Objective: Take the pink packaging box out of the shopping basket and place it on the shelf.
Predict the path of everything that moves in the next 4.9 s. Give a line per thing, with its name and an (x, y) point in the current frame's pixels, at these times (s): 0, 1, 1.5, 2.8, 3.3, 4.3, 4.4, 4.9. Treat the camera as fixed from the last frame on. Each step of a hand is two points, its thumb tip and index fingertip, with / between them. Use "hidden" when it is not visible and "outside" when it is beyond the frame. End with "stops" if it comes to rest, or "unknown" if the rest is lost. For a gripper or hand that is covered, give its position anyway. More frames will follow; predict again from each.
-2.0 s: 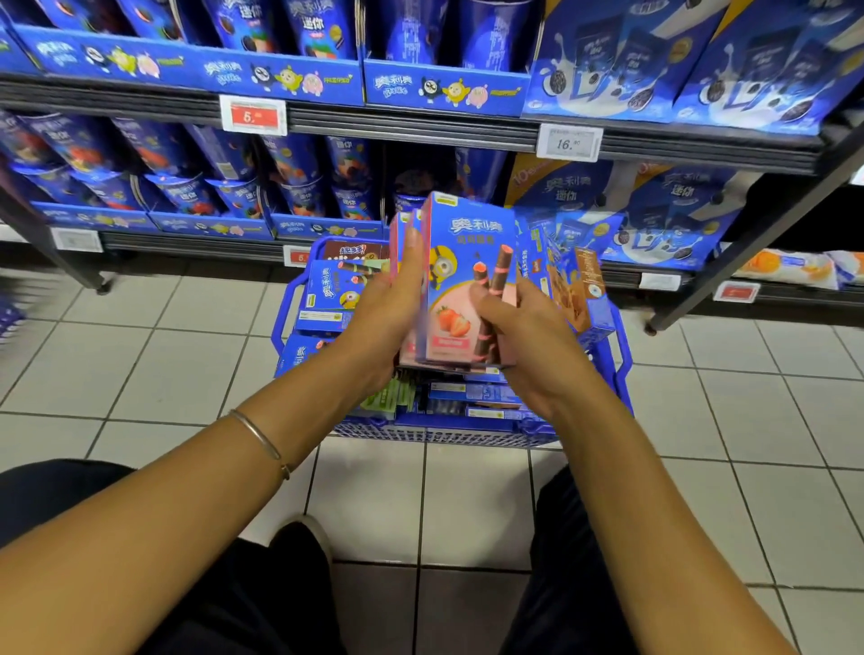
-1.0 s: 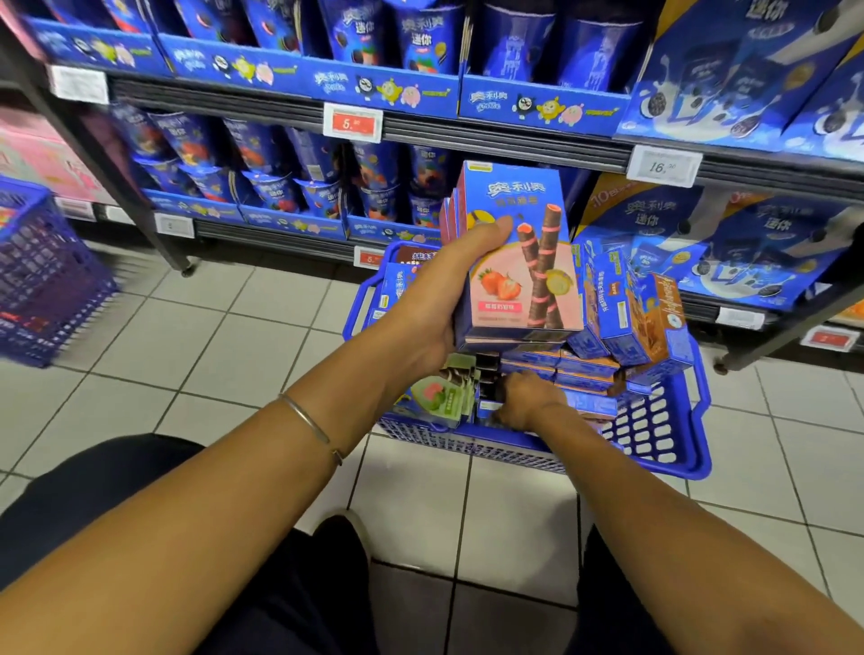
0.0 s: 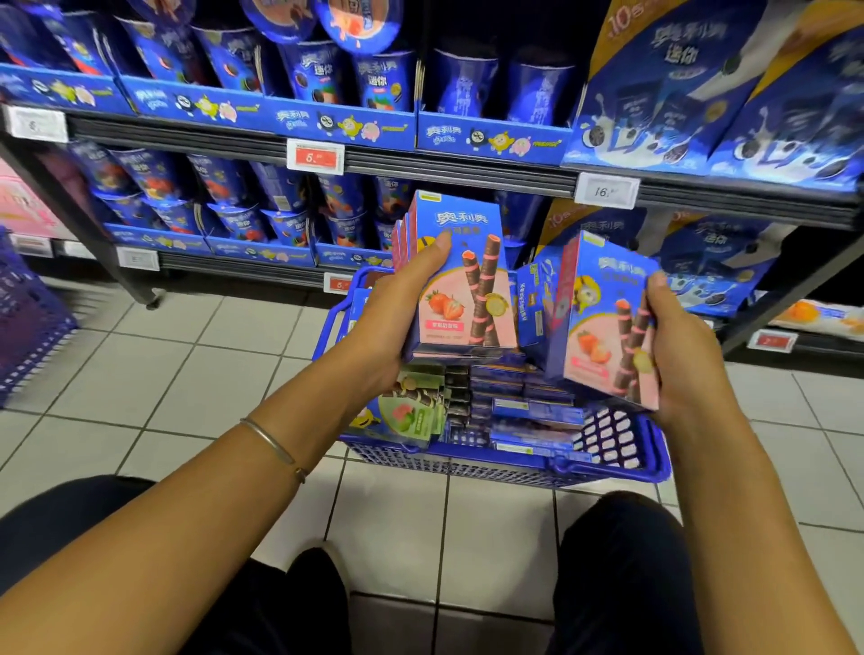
pink and blue strawberry wafer roll box: (607, 321) (458, 261) outside hidden hidden hidden hidden hidden
pink and blue strawberry wafer roll box: (463, 273) (434, 342) outside hidden hidden hidden hidden hidden
left hand: (449, 245)/(468, 264) (401, 237)/(445, 258) outside unknown
right hand: (648, 270)/(619, 301) (469, 252)/(456, 281) outside unknown

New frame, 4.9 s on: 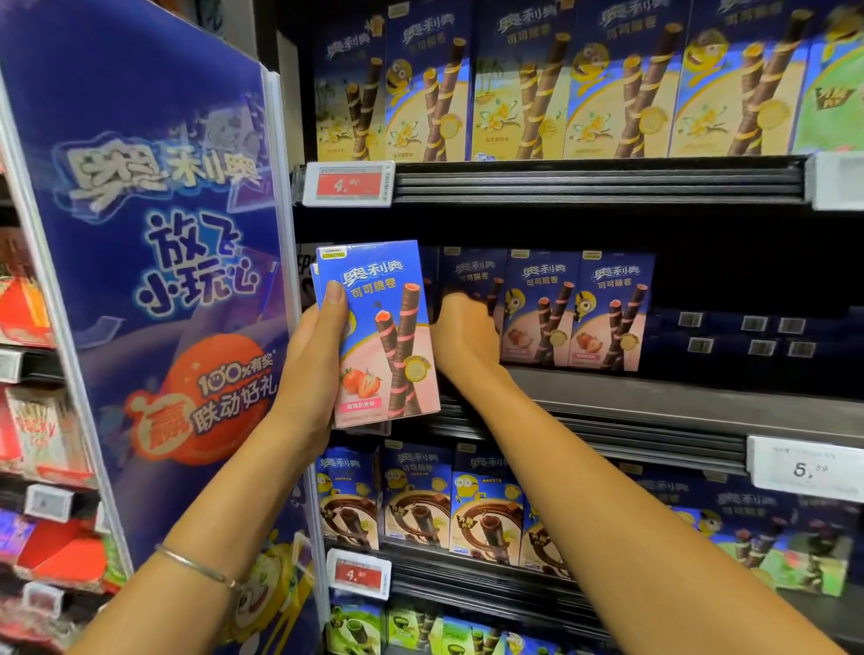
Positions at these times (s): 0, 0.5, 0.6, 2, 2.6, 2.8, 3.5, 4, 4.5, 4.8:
pink and blue strawberry wafer roll box: (431, 300) hidden hidden (398, 298) stops
pink and blue strawberry wafer roll box: (379, 332) (391, 325) (399, 321) (508, 315) (472, 308) stops
pink and blue strawberry wafer roll box: hidden (328, 295) (339, 288) (395, 303) (387, 305) (392, 308) (486, 307) (572, 317) (549, 312) (546, 311)
pink and blue strawberry wafer roll box: hidden hidden hidden (382, 224) (378, 227) (383, 229) (432, 264) (431, 288) (448, 297) (469, 309)
left hand: (342, 287)/(377, 303) (352, 273)/(395, 288) (358, 267)/(396, 285) (379, 252)/(378, 278) (372, 255)/(372, 278) (379, 257)/(375, 281) (428, 247)/(457, 289) (431, 274)/(408, 278) (447, 284)/(423, 284) (468, 296)/(444, 291)
right hand: (424, 321)/(443, 320) (402, 321)/(417, 317) (414, 332)/(425, 309) (511, 337)/(550, 327) (486, 327)/(505, 328) (481, 328)/(506, 337) (500, 307)/(522, 304) (581, 317)/(610, 325) (571, 321)/(591, 325) (562, 321)/(582, 327)

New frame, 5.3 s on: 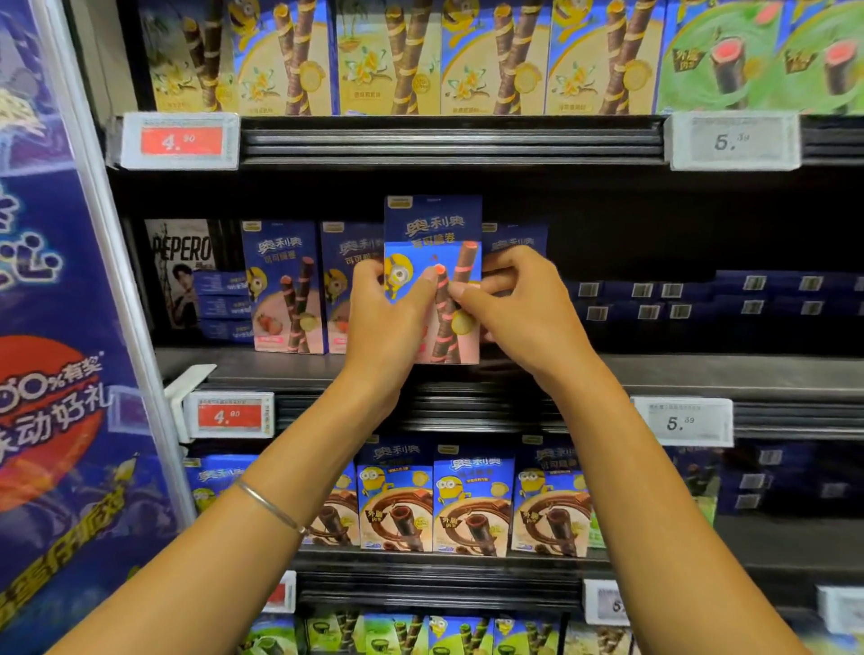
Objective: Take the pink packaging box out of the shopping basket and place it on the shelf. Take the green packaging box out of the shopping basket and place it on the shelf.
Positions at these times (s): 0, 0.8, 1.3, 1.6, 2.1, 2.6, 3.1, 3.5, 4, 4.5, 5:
pink and blue strawberry wafer roll box: (432, 280) (526, 289) (518, 287) (517, 287) (520, 289) (522, 288) (522, 288) hidden hidden hidden hidden
left hand: (428, 271)/(407, 272) (345, 274)/(259, 272) (338, 295)/(249, 285) (336, 288)/(249, 282) (337, 299)/(252, 278) (348, 256)/(264, 256) (452, 380)/(388, 328) outside outside outside outside
right hand: (448, 284)/(474, 269) (548, 298)/(558, 293) (519, 318)/(534, 319) (514, 317)/(532, 317) (510, 313)/(531, 307) (521, 286)/(546, 287) (683, 366)/(678, 334) outside outside outside outside

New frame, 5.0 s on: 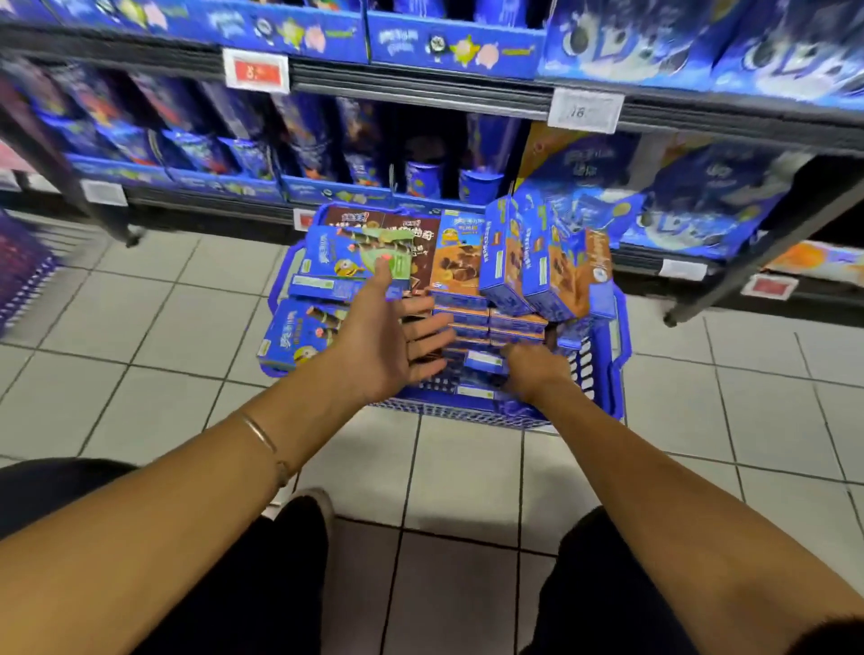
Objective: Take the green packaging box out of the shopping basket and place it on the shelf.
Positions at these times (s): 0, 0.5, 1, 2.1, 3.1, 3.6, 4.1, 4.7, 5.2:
pink and blue strawberry wafer roll box: hidden (489, 300) (411, 281) (408, 283) (366, 347) (356, 347) (353, 362) (366, 353) (344, 320)
pink and blue strawberry wafer roll box: hidden hidden hidden (509, 336) (409, 307) (400, 304) (395, 316) (406, 304) (392, 275)
left hand: (380, 259)/(437, 305) (366, 261)/(418, 310) (372, 239)/(415, 266) (360, 239)/(412, 264) (409, 278)/(412, 283) (398, 269)/(406, 285) (394, 283)/(407, 299) (407, 268)/(420, 282) (395, 243)/(405, 249)
right hand: (501, 385)/(506, 357) (507, 295)/(516, 286) (492, 294)/(504, 322) (535, 307)/(527, 326) (487, 357)/(497, 367) (483, 386)/(496, 370) (493, 384)/(501, 370) (467, 371)/(468, 369) (569, 251)/(553, 255)

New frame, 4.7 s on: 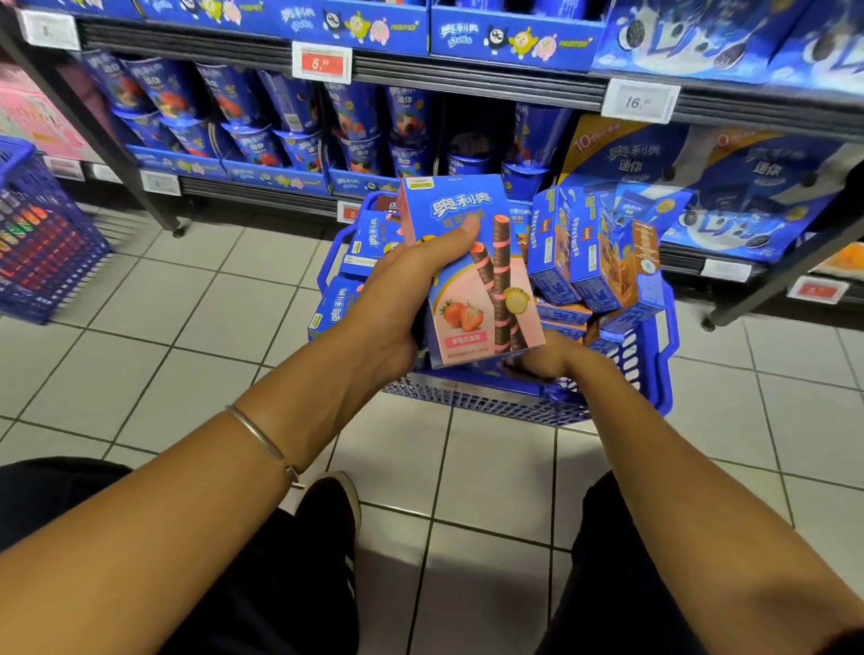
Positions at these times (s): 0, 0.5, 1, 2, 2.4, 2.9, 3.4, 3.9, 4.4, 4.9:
pink and blue strawberry wafer roll box: (431, 317) (411, 284) (406, 268) (395, 234) (399, 215) (406, 201) (412, 187) (432, 157) hidden hidden
pink and blue strawberry wafer roll box: (473, 270) (460, 241) (442, 257) hidden hidden hidden (482, 222) (468, 247) hidden hidden
pink and blue strawberry wafer roll box: hidden (599, 219) (502, 242) (471, 257) (474, 243) (491, 209) hidden hidden hidden hidden
pink and blue strawberry wafer roll box: hidden hidden hidden hidden hidden (548, 322) (599, 180) (514, 154) outside hidden
left hand: (480, 231)/(485, 252) (468, 207)/(472, 218) (439, 158)/(492, 229) (460, 221)/(463, 252) (468, 209)/(481, 238) (475, 155)/(504, 187) (485, 152)/(477, 185) (459, 82)/(485, 184) outside unknown
right hand: (509, 358)/(510, 357) (637, 223)/(620, 226) (513, 239)/(505, 249) (513, 383)/(527, 375) (475, 361)/(477, 364) (574, 284)/(568, 275) (629, 187)/(589, 191) (533, 165)/(497, 193) outside unknown

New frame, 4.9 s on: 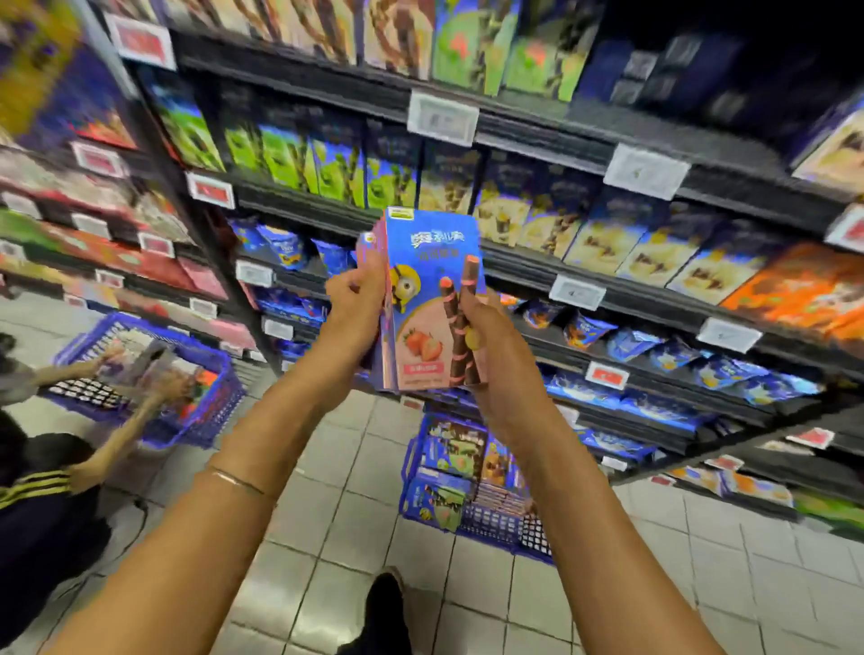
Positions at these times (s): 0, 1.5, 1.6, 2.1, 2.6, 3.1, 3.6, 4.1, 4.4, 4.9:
pink and blue strawberry wafer roll box: (432, 300) outside outside outside outside outside hidden hidden hidden hidden
left hand: (368, 237)/(393, 276) outside outside outside outside outside outside outside outside outside
right hand: (456, 297)/(444, 299) outside outside outside outside outside outside outside outside outside

